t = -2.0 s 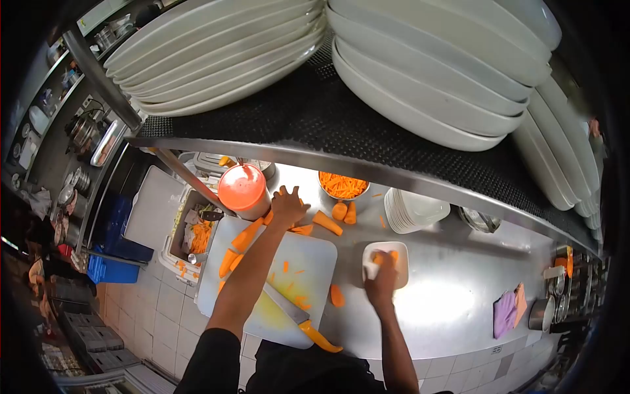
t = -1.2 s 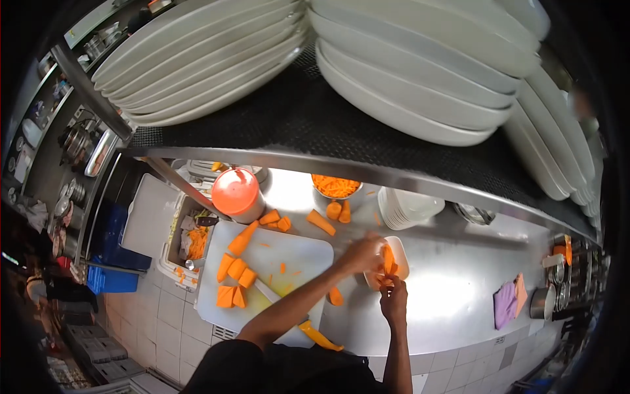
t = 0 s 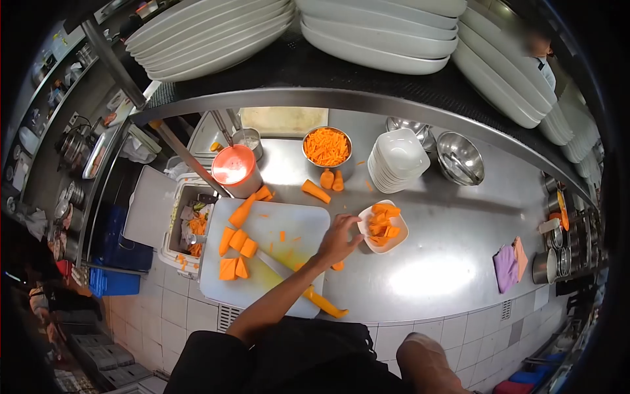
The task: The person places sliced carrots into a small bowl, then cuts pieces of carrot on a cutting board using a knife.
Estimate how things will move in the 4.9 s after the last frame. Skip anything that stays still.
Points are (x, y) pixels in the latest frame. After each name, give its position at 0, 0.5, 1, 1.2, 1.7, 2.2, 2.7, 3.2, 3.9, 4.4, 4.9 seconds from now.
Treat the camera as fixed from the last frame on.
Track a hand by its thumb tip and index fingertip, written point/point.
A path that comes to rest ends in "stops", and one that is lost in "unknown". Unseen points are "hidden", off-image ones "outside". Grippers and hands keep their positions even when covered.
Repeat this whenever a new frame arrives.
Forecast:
yellow-handled chef's knife: (301, 286) (301, 286) (300, 284) (306, 298) (307, 318) (318, 317) (306, 313) (325, 317) (316, 335) (323, 333) (321, 335)
wedge-shaped carrot piece: (241, 268) (241, 268) (241, 268) (241, 268) (268, 277) (281, 286) (274, 281) (280, 294) (309, 289) (319, 286) (317, 290)
left hand: (353, 239)/(351, 222) (215, 260)/(209, 253) (217, 267)/(211, 256) (234, 282)/(225, 263) (258, 288)/(266, 275) (272, 292)/(275, 276) (275, 287)/(269, 274) (290, 302)/(279, 285) (311, 288)/(296, 287) (323, 286)/(305, 289) (329, 290)/(308, 294)

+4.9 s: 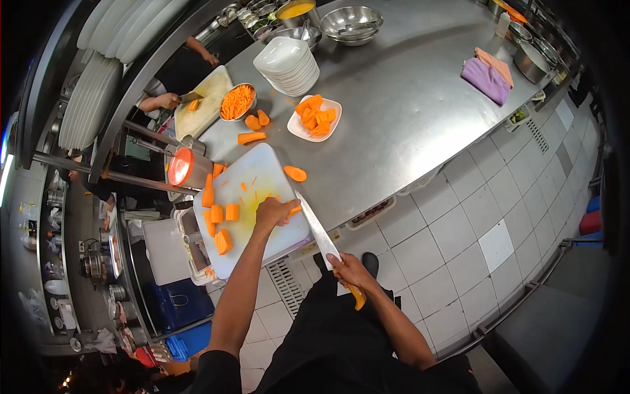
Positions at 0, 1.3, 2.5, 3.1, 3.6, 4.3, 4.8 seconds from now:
yellow-handled chef's knife: (329, 251) (330, 250) (325, 245) (319, 234) (329, 239) stops
right hand: (329, 255)/(333, 269) (332, 253)/(336, 267) (323, 244)/(330, 259) (315, 231)/(324, 244) (328, 240)/(332, 255) (325, 246)/(329, 260) (325, 246)/(329, 259)

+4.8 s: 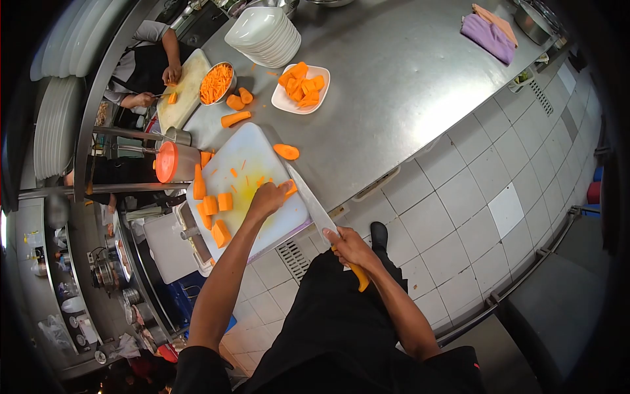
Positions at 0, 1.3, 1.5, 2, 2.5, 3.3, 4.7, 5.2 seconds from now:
wedge-shaped carrot piece: (290, 188) (291, 189) (289, 189) (289, 189) (290, 190) (289, 190) (279, 194) (279, 194)
left hand: (291, 183)/(276, 204) (289, 182)/(275, 206) (288, 181)/(275, 205) (289, 181)/(275, 204) (290, 182)/(276, 203) (292, 183)/(277, 200) outside (285, 201)/(276, 184)
right hand: (326, 230)/(332, 243) (323, 220)/(326, 234) (325, 224)/(332, 237) (327, 234)/(334, 247) (323, 227)/(329, 241) (315, 222)/(319, 236) (324, 238)/(330, 238) (321, 234)/(326, 235)

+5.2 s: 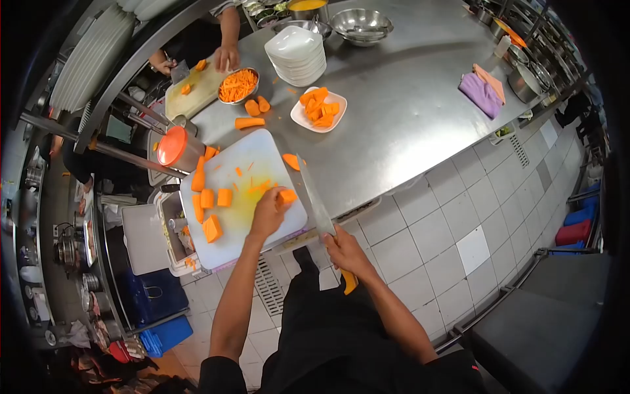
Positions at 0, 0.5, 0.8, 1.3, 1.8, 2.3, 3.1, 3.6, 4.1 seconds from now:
yellow-handled chef's knife: (325, 227) (319, 231) (313, 236) (314, 233) (309, 232) (317, 226) (301, 224) stops
left hand: (290, 205)/(285, 187) (289, 208)/(279, 195) (288, 198)/(278, 205) stops
right hand: (325, 236)/(327, 238) (320, 239)/(324, 241) (314, 244)/(319, 246) (317, 240)/(322, 246) (311, 239)/(317, 242) (319, 236)/(322, 239) (304, 248)/(308, 232) (307, 243)/(307, 230) (305, 237)/(305, 226)

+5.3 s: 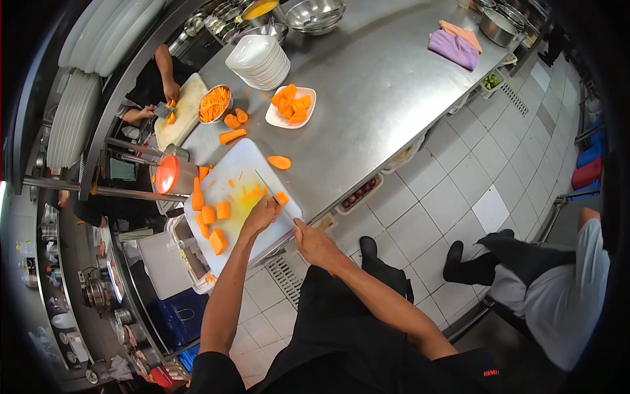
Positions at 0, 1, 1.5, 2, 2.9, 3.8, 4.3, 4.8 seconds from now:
yellow-handled chef's knife: (291, 219) (289, 217) (296, 215) (304, 218) (302, 217) (310, 204) (337, 209) (324, 212)
wedge-shaped carrot piece: (280, 200) (279, 200) (278, 202) (276, 203) (275, 204) (274, 201) (235, 200) (226, 228)
left hand: (272, 198)/(275, 208) (272, 197)/(274, 208) (274, 199)/(273, 209) (272, 199)/(269, 208) (274, 197)/(271, 207) (278, 206)/(262, 190) (247, 209)/(228, 193) (225, 232)/(218, 240)
right hand: (296, 230)/(297, 220) (294, 229)/(297, 219) (304, 225)/(301, 225) (312, 225)/(314, 233) (309, 223)/(316, 229) (315, 206)/(324, 214) (342, 216)/(348, 225) (333, 222)/(341, 229)

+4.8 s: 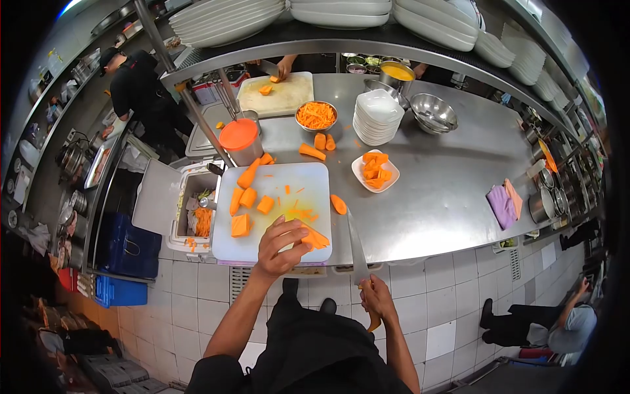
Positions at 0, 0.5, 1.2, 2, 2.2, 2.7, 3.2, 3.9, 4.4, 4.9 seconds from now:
yellow-handled chef's knife: (360, 269) (363, 275) (329, 278) (329, 280) (329, 279) (328, 278) (330, 279) (323, 267) (319, 258) (329, 272)
left hand: (305, 238)/(305, 244) (316, 238)/(304, 224) (309, 234)/(300, 241) stops
right hand: (363, 280)/(363, 289) (364, 284)/(364, 293) (331, 285)/(329, 295) (332, 286)/(328, 298) (332, 286)/(328, 297) (331, 286)/(328, 296) (333, 286)/(329, 298) (325, 272)/(327, 284) (321, 263)/(321, 273) (331, 277)/(328, 289)

